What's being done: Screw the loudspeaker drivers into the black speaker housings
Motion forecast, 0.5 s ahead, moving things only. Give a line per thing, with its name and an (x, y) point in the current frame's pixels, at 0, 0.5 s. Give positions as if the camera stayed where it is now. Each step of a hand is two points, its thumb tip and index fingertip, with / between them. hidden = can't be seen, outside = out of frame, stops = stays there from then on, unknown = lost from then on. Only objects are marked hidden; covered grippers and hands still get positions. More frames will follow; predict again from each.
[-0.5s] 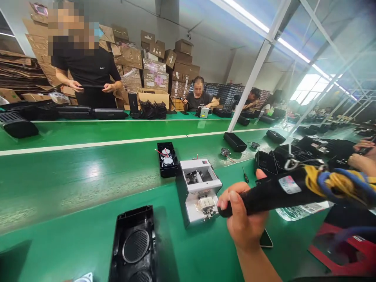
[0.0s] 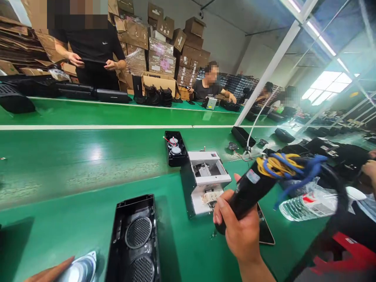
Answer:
black electric screwdriver: (247, 192) (220, 177)
right hand: (220, 195)/(236, 175) (191, 173)/(218, 146)

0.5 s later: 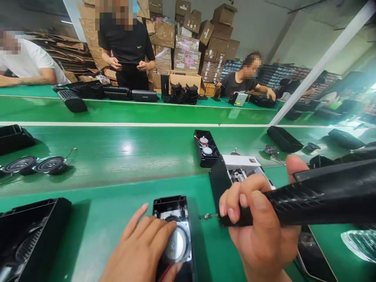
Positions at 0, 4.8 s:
round silver loudspeaker driver: (175, 243) (177, 230)
left hand: (166, 253)/(182, 227) (159, 235)/(176, 221)

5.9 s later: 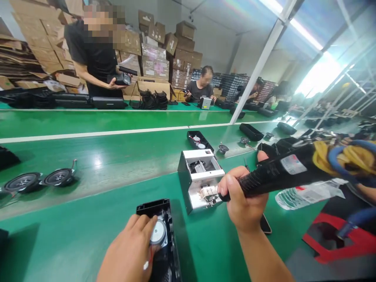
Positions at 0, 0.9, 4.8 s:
black electric screwdriver: (276, 174) (214, 202) (253, 193)
left hand: (145, 242)/(155, 219) (144, 254)/(159, 240) outside/(164, 274)
right hand: (227, 175)/(252, 154) (174, 216)/(194, 185) (218, 201)/(234, 179)

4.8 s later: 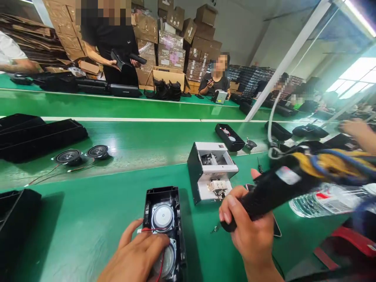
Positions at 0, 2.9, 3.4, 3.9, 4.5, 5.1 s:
black electric screwdriver: (271, 190) (290, 167) (269, 165) (264, 262) (255, 254) outside
round silver loudspeaker driver: (162, 259) hidden hidden (170, 251) (172, 252) (174, 252)
right hand: (231, 194)/(250, 174) (242, 169)/(270, 149) (230, 174)/(249, 155) (219, 262)/(250, 223) (202, 251)/(229, 217) outside

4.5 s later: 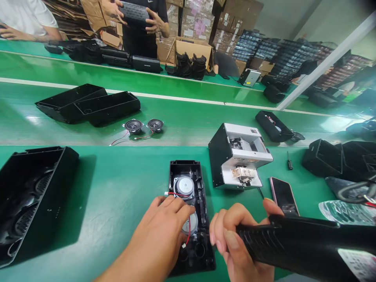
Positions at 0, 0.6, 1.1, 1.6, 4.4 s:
black electric screwdriver: (305, 247) (235, 272) (277, 268) outside hidden
black speaker housing: (189, 211) (189, 211) (189, 211) (191, 192) (189, 225)
round silver loudspeaker driver: (184, 186) (184, 186) (184, 186) (182, 179) (186, 246)
round silver loudspeaker driver: (189, 222) (191, 223) (192, 222) hidden (184, 209)
left hand: (174, 231)/(195, 220) (177, 229)/(194, 219) (181, 229)/(195, 220) (201, 213)/(209, 205) (165, 210)/(168, 185)
right hand: (230, 229)/(268, 203) (198, 269)/(214, 277) (203, 255)/(227, 245) (277, 222)/(327, 202) unknown

